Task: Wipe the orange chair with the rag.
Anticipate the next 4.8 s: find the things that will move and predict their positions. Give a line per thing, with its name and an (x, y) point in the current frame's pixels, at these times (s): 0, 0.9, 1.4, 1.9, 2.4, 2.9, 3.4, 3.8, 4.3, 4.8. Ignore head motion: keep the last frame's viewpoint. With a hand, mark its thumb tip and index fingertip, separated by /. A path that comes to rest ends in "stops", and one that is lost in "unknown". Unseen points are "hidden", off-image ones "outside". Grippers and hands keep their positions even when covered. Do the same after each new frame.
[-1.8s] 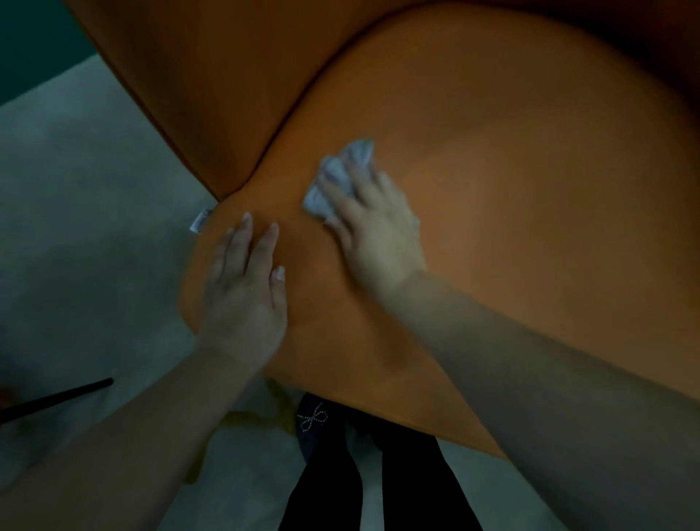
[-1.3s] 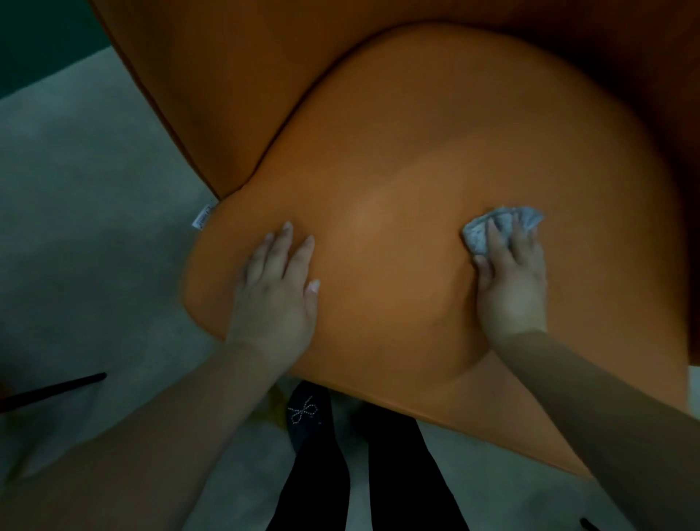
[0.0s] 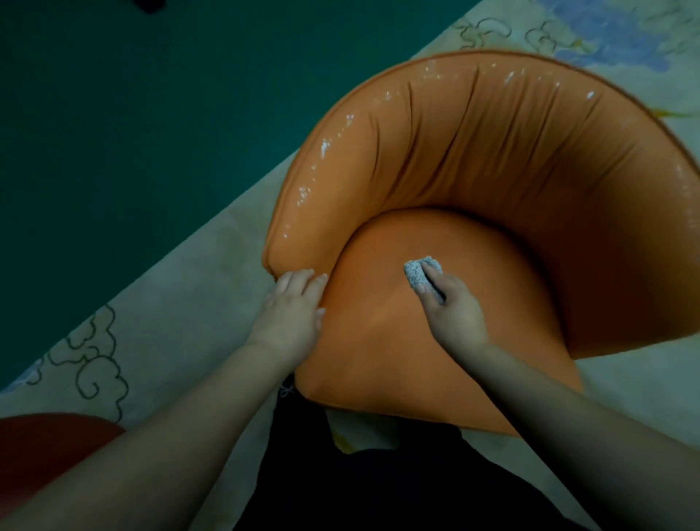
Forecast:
light blue-grey rag: (422, 275) (358, 267) (321, 239) (295, 230) (306, 225) (300, 215) (312, 194) (312, 176) (335, 152) (343, 134)
left hand: (322, 304)/(322, 270) (269, 248)/(263, 195) (286, 211)/(301, 145) (290, 215)/(310, 155) (288, 214)/(309, 155) (295, 194)/(309, 136) (309, 157)/(315, 119) (317, 146)/(326, 117) (331, 127)/(345, 102) (338, 118)/(360, 80)
right hand: (420, 286)/(424, 263) (351, 279)/(366, 255) (310, 243)/(332, 229) (277, 239)/(300, 221) (295, 227)/(316, 215) (283, 224)/(299, 205) (298, 201)/(321, 180) (301, 165)/(346, 171) (326, 147)/(366, 149) (330, 126)/(372, 132)

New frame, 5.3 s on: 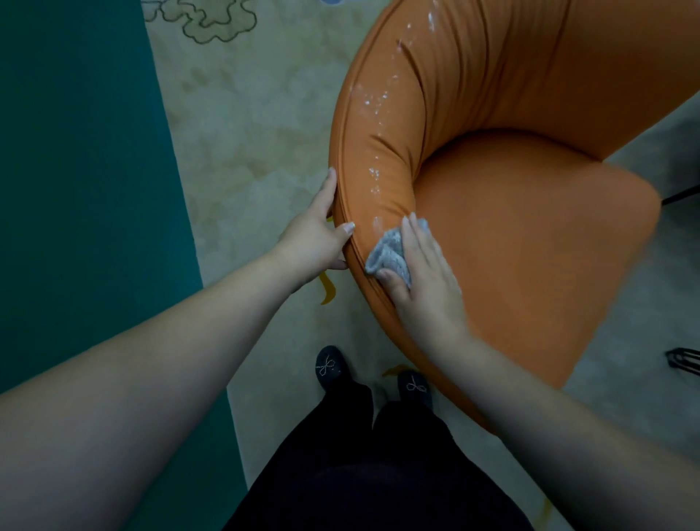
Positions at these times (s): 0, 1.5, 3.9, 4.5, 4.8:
light blue-grey rag: (392, 253) (368, 155) (408, 30) (412, 53) (447, 47)
left hand: (351, 223)/(327, 164) (338, 174)/(331, 127) (366, 102)/(363, 28) (382, 68)/outside (400, 36)/outside
right hand: (379, 264)/(407, 213) (362, 164)/(387, 116) (406, 20)/outside (406, 52)/(437, 15) (440, 45)/(472, 23)

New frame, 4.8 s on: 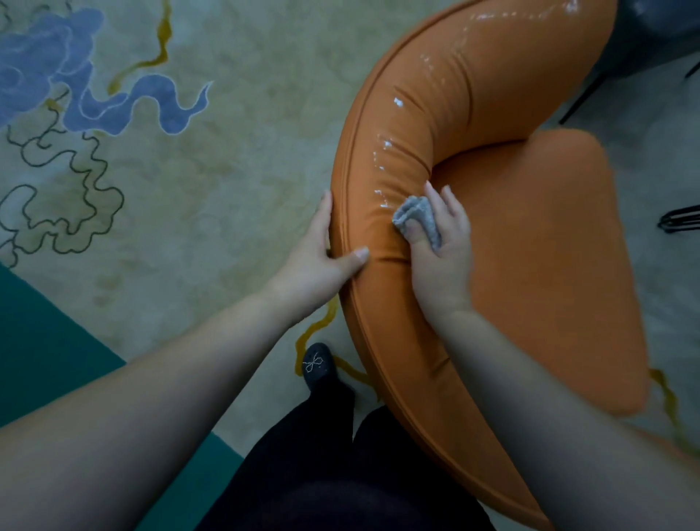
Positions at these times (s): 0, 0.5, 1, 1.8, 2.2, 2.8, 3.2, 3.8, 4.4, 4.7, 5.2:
light blue-grey rag: (417, 219) (401, 237) (385, 188) (392, 192) (394, 197) (393, 227) (400, 240) (389, 193) (393, 123) (398, 186) (392, 174)
left hand: (371, 248)/(325, 183) (345, 204)/(331, 168) (348, 206)/(335, 166) (346, 205)/(333, 167) (346, 206)/(332, 167) (345, 208)/(333, 170) (345, 207)/(333, 168) (352, 206)/(334, 168) stops
right hand: (409, 223)/(424, 184) (396, 239)/(412, 202) (378, 199)/(384, 169) (378, 193)/(385, 172) (378, 192)/(385, 180) (387, 222)/(385, 211) (390, 242)/(388, 225) (378, 183)/(382, 170) (385, 120)/(393, 116) (388, 183)/(392, 176) (382, 174)/(388, 164)

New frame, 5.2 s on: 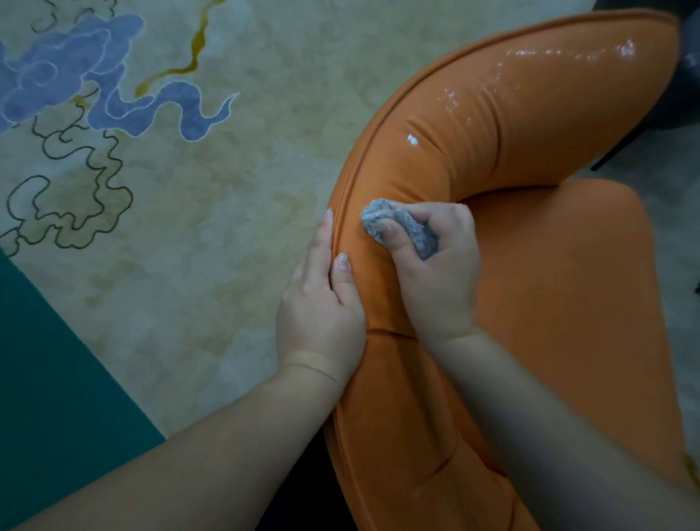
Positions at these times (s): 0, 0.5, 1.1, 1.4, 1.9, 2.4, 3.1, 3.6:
light blue-grey rag: (396, 224) (379, 185) (464, 177) (429, 117) (423, 123) (416, 166) (432, 121) (419, 145)
left hand: (343, 258)/(328, 208) (344, 257)/(330, 205) (375, 136)/(367, 113) (372, 124)/(372, 105) stops
right hand: (384, 223)/(393, 212) (368, 177)/(382, 178) (481, 134)/(469, 147) (420, 104)/(432, 96) (412, 115)/(422, 107) (402, 153)/(412, 146) (419, 112)/(428, 111) (408, 136)/(420, 129)

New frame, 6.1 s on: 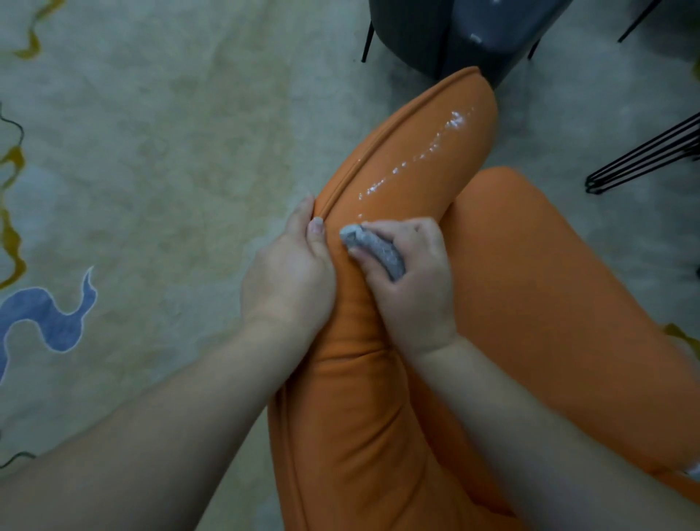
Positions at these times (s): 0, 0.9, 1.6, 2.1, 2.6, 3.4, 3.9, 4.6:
light blue-grey rag: (373, 247) (363, 211) (348, 182) (437, 152) (504, 130) (489, 124) (450, 134) (444, 121)
left hand: (313, 240)/(305, 201) (315, 216)/(310, 186) (332, 207)/(335, 169) unknown
right hand: (358, 237)/(372, 217) (349, 204)/(355, 193) (333, 164)/(342, 161) unknown

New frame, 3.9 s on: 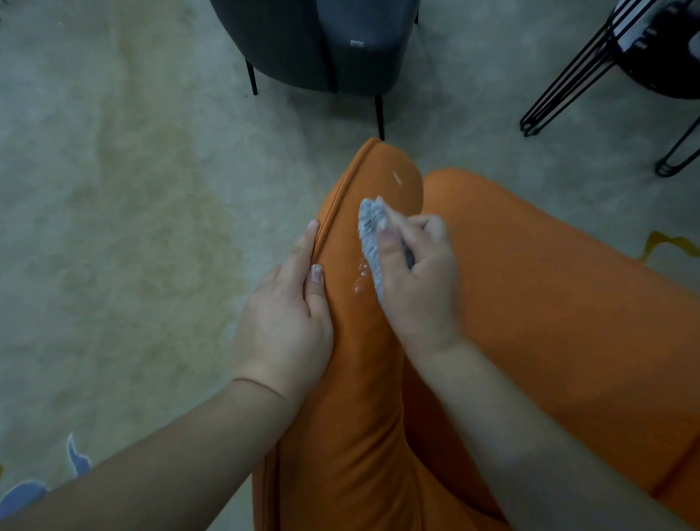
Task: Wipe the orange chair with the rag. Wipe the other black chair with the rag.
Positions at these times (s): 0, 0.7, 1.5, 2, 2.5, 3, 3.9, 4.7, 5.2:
light blue-grey rag: (377, 241) (365, 235) (414, 200) (396, 208) (378, 216) (391, 137) (428, 294) (401, 479) (46, 378)
left hand: (315, 268)/(312, 222) (313, 269)/(314, 221) (314, 269)/(314, 220) (317, 273)/(317, 219) (311, 270)/(312, 227) (320, 270)/(318, 218) (317, 261)/(314, 215) (211, 507)/(203, 407) outside
right hand: (385, 221)/(381, 195) (376, 218)/(382, 181) (407, 182)/(417, 173) unknown

